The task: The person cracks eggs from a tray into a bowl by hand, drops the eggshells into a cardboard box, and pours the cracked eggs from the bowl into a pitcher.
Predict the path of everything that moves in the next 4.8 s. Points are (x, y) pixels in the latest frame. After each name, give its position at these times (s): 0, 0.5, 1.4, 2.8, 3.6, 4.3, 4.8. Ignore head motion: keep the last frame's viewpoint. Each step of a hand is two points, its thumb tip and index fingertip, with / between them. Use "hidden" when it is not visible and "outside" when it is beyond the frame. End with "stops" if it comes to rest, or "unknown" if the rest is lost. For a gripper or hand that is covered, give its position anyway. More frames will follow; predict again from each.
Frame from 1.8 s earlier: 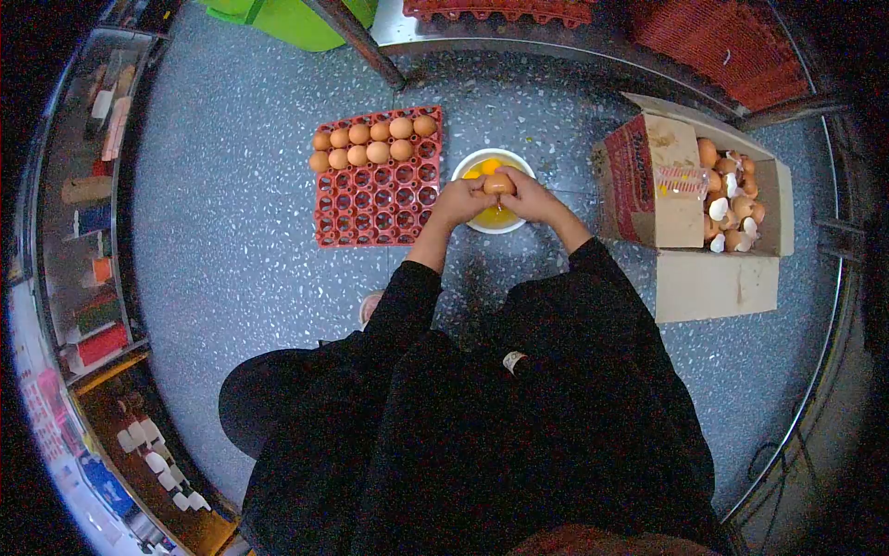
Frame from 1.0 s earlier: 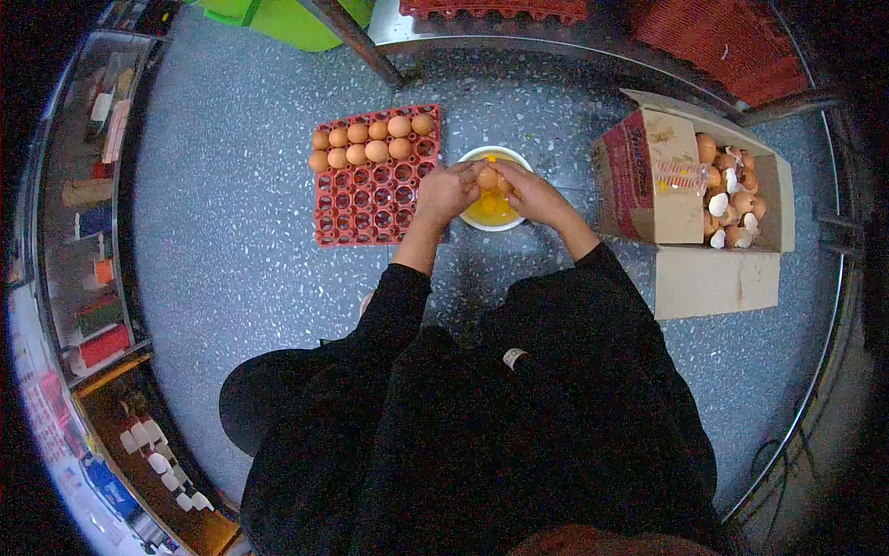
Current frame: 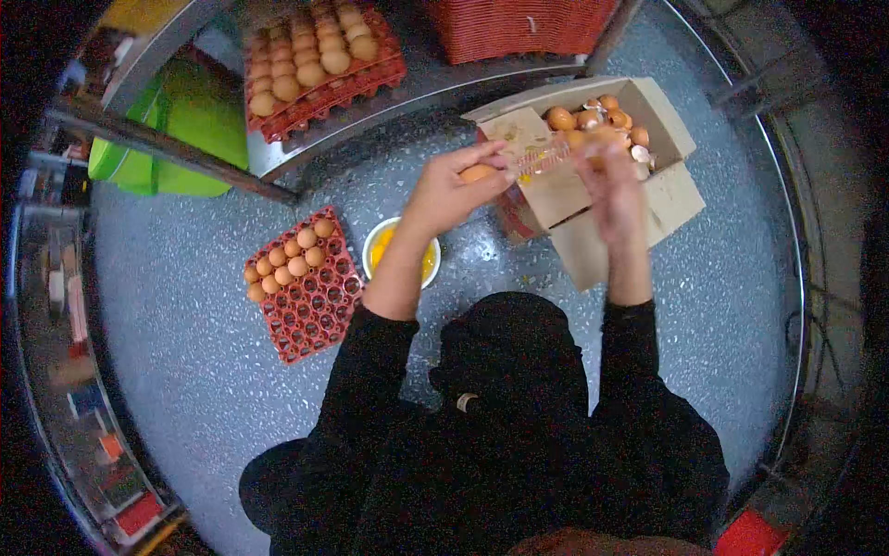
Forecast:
brown egg: (478, 174) (420, 222) (423, 237) (413, 239) (399, 246) (396, 247) (389, 248)
brown egg: (315, 256) (315, 256) (310, 260) (392, 254) hidden hidden hidden
left hand: (508, 180)/(504, 146) (389, 202)/(419, 200) (319, 252)/(302, 251) (386, 248)/(394, 240) (399, 258)/(387, 249) (402, 259)/(386, 249) (395, 262)/(379, 246)
right hand: (614, 147)/(598, 136) (432, 206)/(440, 186) (417, 230)/(417, 222) (408, 231)/(403, 230) (407, 252)/(400, 234) (406, 252)/(394, 236) (404, 254)/(389, 236)

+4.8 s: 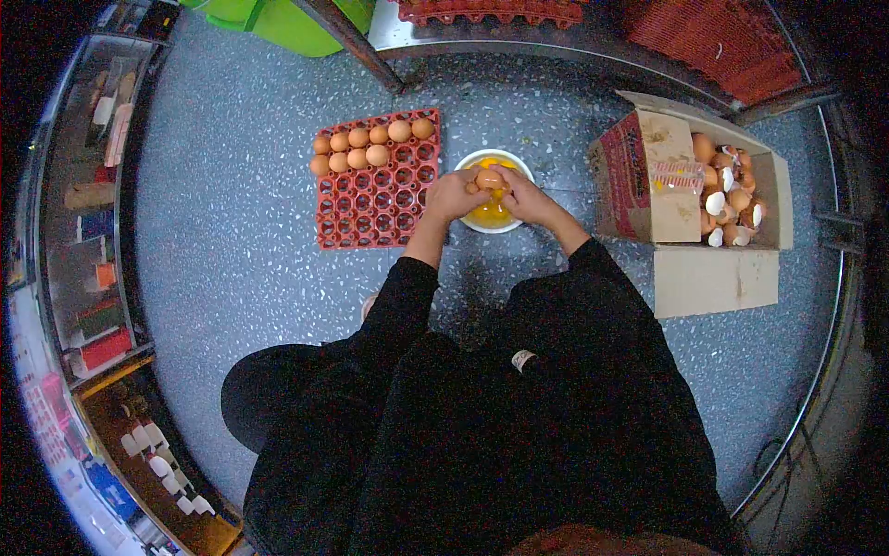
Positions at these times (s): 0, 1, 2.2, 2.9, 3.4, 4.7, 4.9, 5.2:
white bowl: (493, 192) (493, 192) (493, 192) (493, 192) (493, 191) (507, 73) outside hidden
brown egg: (489, 179) (487, 163) (717, 235) hidden hidden hidden hidden hidden
brown egg: hidden (458, 171) hidden hidden (387, 180) stops
left hand: (491, 196)/(478, 172) (471, 174)/(481, 146) (637, 179)/(633, 162) (430, 154)/(418, 155) (394, 185)/(389, 173) (352, 79)/(343, 73) unknown
right hand: (501, 192)/(494, 167) (514, 182)/(496, 151) (713, 239)/(723, 228) (561, 176)/(567, 163) (519, 200)/(521, 191) (605, 115)/(584, 97) (732, 6)/outside unknown

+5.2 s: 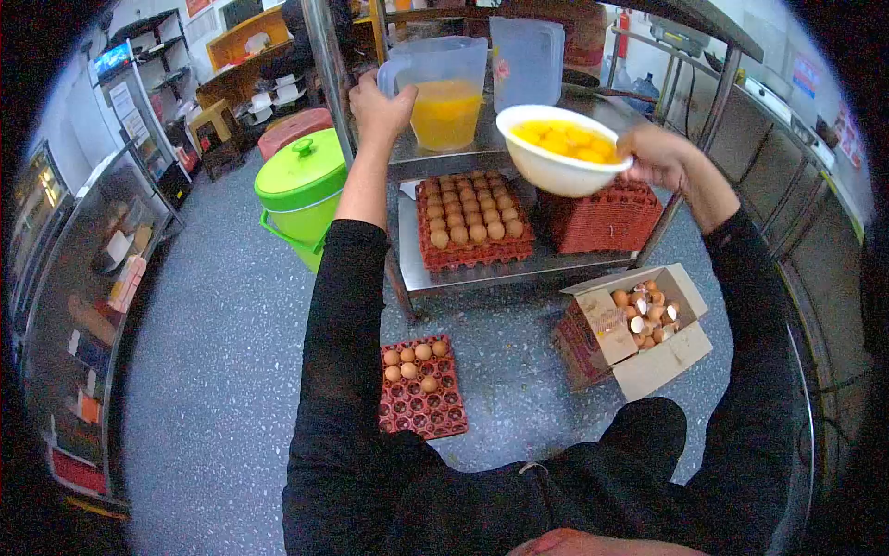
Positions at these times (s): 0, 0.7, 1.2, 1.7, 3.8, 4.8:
white bowl: (563, 150) (493, 5) (467, 13) (474, 16) hidden (491, 387)
clear plastic pitcher of eggs: (443, 95) (436, 88) (412, 91) (412, 91) hidden hidden
left hand: (407, 87)/(374, 73) (404, 105)/(368, 75) (321, 204)/(297, 176) (258, 220)/(240, 197) unknown
right hand: (614, 151)/(604, 158) (539, 10)/(554, 13) (500, 15)/(521, 1) (511, 8)/outside unknown

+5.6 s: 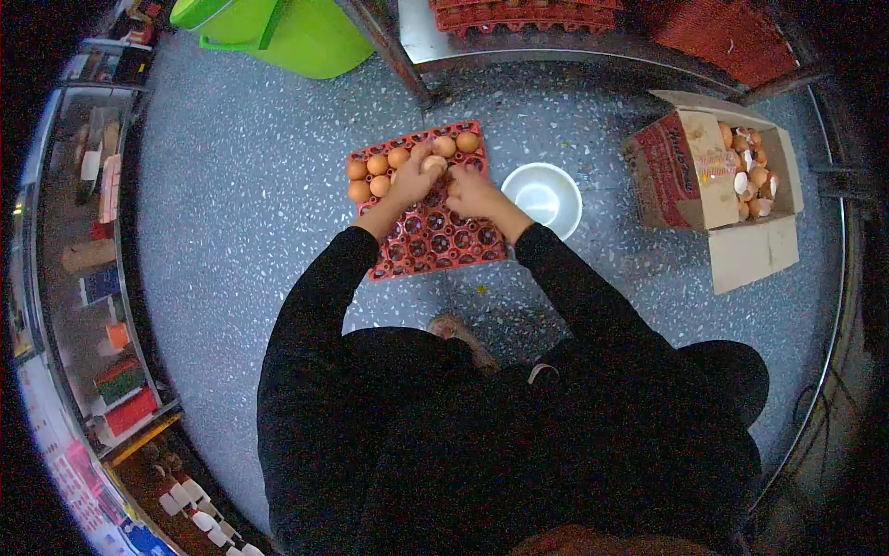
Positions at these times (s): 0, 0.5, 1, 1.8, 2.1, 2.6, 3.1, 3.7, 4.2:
brown egg: (456, 186) (562, 183) (562, 190) (550, 198) (546, 199) stops
pale brown egg: (433, 165) (526, 190) (535, 194) (521, 209) hidden hidden hidden hidden hidden
left hand: (441, 167)/(437, 148) (521, 168)/(540, 185) (534, 172)/(547, 190) (544, 201)/(543, 197) (542, 205)/(538, 200) (539, 204)/(536, 199) (539, 202)/(532, 199) (539, 210)/(539, 197) (527, 209)/(542, 193)
right hand: (456, 193)/(456, 173) (551, 191)/(566, 169) (558, 196)/(563, 178) (553, 193)/(546, 189) (548, 206)/(548, 191) (546, 204)/(548, 187) (543, 204)/(547, 191) (550, 209)/(548, 188) (556, 210)/(553, 198)

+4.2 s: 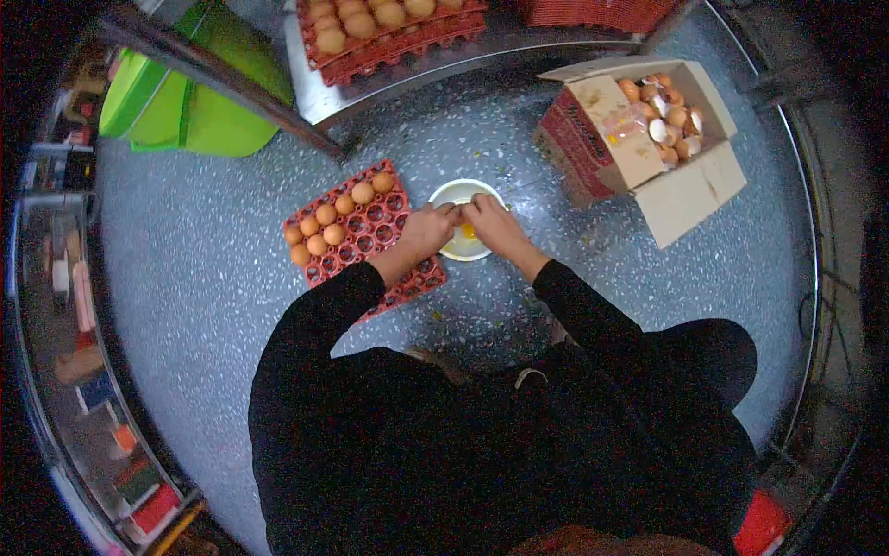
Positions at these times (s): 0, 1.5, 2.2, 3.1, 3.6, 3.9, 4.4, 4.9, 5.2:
pale brown egg: hidden (460, 192) (473, 196) (473, 199) (475, 208) stops
brown egg: (333, 234) (333, 238) (424, 198) (455, 216) (458, 227) hidden hidden hidden hidden
left hand: (450, 229)/(459, 209) (336, 223)/(327, 226) (413, 191)/(413, 185) (447, 207)/(459, 204) (469, 212)/(464, 205) (466, 213)/(461, 202) (469, 216)/(465, 207) stops
right hand: (476, 221)/(470, 211) (453, 179)/(451, 188) (470, 185)/(464, 184) (468, 201)/(468, 187) (473, 195)/(470, 196) (472, 210)/(468, 197) stops

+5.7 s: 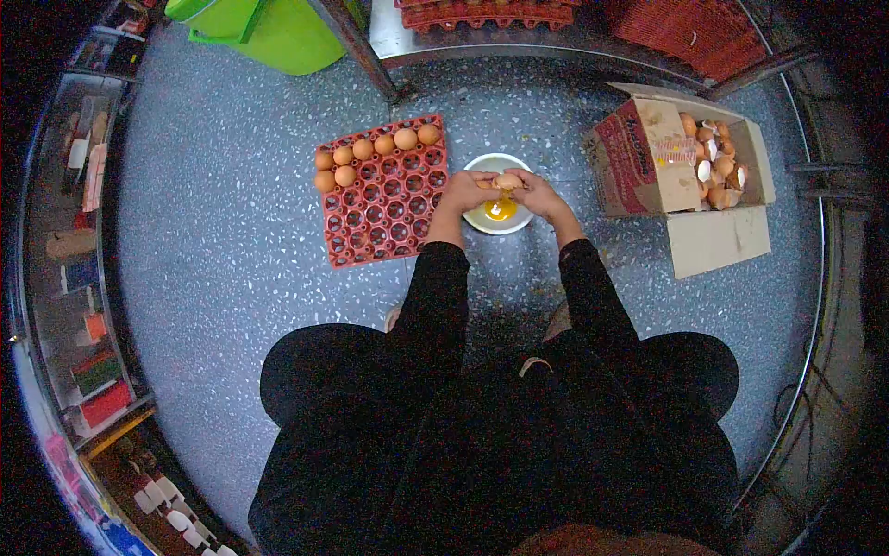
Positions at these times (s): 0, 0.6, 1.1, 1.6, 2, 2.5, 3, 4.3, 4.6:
pale brown egg: (507, 182) (513, 181) (512, 176) (622, 119) hidden hidden hidden hidden hidden
brown egg: hidden hidden hidden (591, 114) (558, 130) (518, 150) (516, 183) (500, 175) (510, 182)
brown egg: (344, 177) (344, 177) (344, 177) (344, 177) (344, 177) (344, 177) (341, 177) (486, 190) (487, 198)
left hand: (499, 196)/(495, 177) (489, 194)/(488, 175) (488, 193)/(488, 173) (609, 137)/(594, 114) (740, 149)/(724, 141) (463, 97)/(456, 115) (348, 170)/(336, 171) (486, 177)/(496, 175) (495, 189)/(499, 185)
right hand: (509, 194)/(503, 174) (514, 195)/(509, 168) (511, 193)/(511, 161) (620, 127)/(628, 122) (743, 149)/(742, 155) (524, 126)/(513, 136) (509, 169)/(503, 172) (496, 177)/(500, 162) (504, 182)/(508, 179)

